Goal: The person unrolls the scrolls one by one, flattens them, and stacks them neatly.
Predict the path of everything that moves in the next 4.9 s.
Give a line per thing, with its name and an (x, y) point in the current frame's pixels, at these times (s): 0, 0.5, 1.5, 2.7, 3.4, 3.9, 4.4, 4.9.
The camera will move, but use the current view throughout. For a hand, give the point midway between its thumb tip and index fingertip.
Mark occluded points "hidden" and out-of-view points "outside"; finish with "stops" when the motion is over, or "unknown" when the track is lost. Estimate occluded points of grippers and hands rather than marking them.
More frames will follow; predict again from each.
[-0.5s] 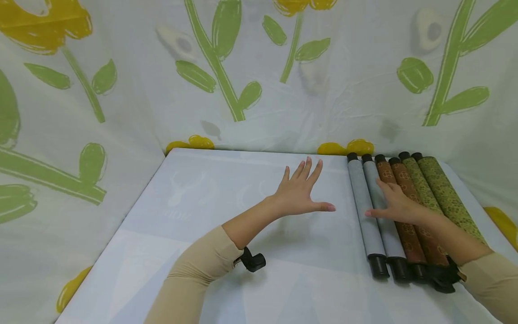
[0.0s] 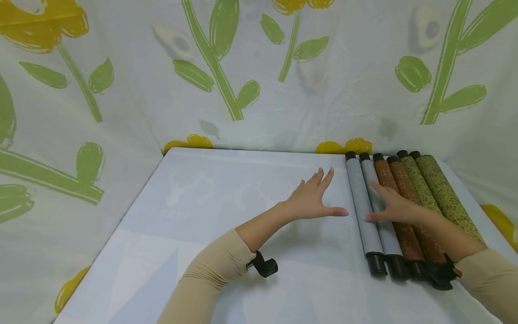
gray scroll with black end caps: (374, 212) (374, 212) (369, 212) (355, 212) (339, 210) (324, 208) (305, 206) (280, 206)
left hand: (339, 190) (353, 202) (368, 214) (359, 216) (344, 213) (327, 211) (307, 210) (283, 210)
right hand: (367, 199) (366, 200) (356, 201) (350, 202) (335, 200) (318, 198) (298, 198) (274, 198)

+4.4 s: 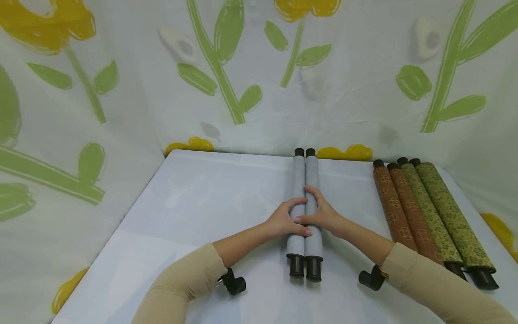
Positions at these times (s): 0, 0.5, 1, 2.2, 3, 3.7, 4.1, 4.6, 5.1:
gray scroll with black end caps: (305, 211) (280, 210) (266, 207) (256, 206) stops
left hand: (307, 215) (283, 214) (267, 212) (255, 212) (248, 208) (252, 207) (249, 207) (240, 206) (242, 207)
right hand: (298, 202) (275, 202) (262, 201) (253, 202) (265, 203) (261, 201) (264, 203) (273, 202) (273, 201)

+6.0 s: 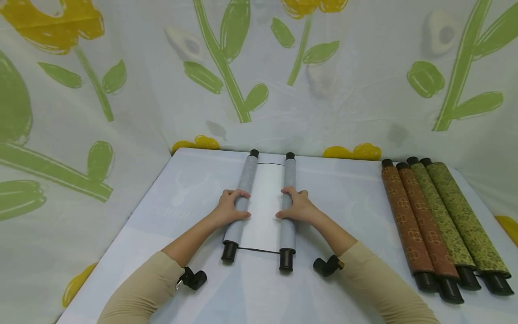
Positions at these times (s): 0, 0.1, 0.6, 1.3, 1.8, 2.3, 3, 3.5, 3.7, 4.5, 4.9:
left hand: (248, 206) (248, 205) (240, 203) (238, 206) (236, 205) (231, 204) (232, 204) (230, 204) stops
right hand: (278, 202) (280, 202) (287, 202) (285, 202) (286, 202) (292, 201) (291, 201) (295, 202) (297, 202) (309, 201) (306, 202)

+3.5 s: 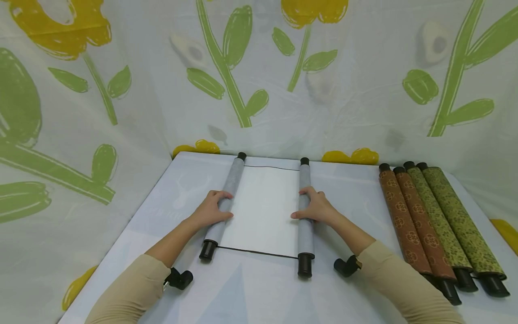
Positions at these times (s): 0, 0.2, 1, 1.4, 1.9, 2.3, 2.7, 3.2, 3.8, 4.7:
left hand: (230, 207) (230, 207) (225, 205) (226, 206) (222, 205) (222, 205) (221, 205) (212, 203) (207, 204) (203, 205)
right hand: (295, 205) (297, 205) (308, 204) (306, 204) (311, 204) (312, 206) (315, 208) (322, 208) (318, 204) (323, 205)

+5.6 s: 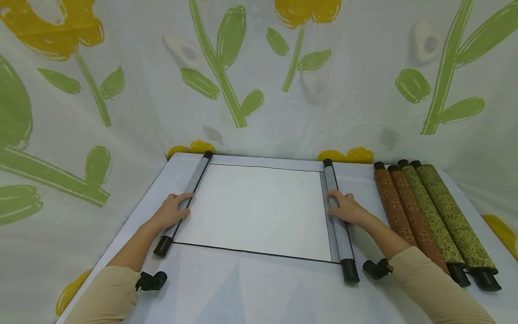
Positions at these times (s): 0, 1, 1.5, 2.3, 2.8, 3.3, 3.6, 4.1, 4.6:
left hand: (189, 202) (177, 200) (176, 201) (172, 202) (171, 200) (175, 201) (175, 201) (181, 196) (188, 193)
right hand: (327, 203) (330, 206) (330, 206) (331, 206) (330, 204) (331, 203) (334, 203) (338, 202) (348, 200)

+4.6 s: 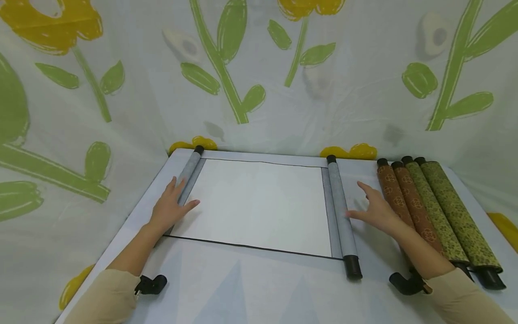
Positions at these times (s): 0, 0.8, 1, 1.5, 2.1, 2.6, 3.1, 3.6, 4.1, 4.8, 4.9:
left hand: (189, 190) (216, 186) (223, 187) (239, 187) (260, 180) (278, 176) (300, 173) unknown
right hand: (351, 198) (368, 199) (375, 199) (395, 201) (408, 207) (413, 212) (412, 216) (409, 219) stops

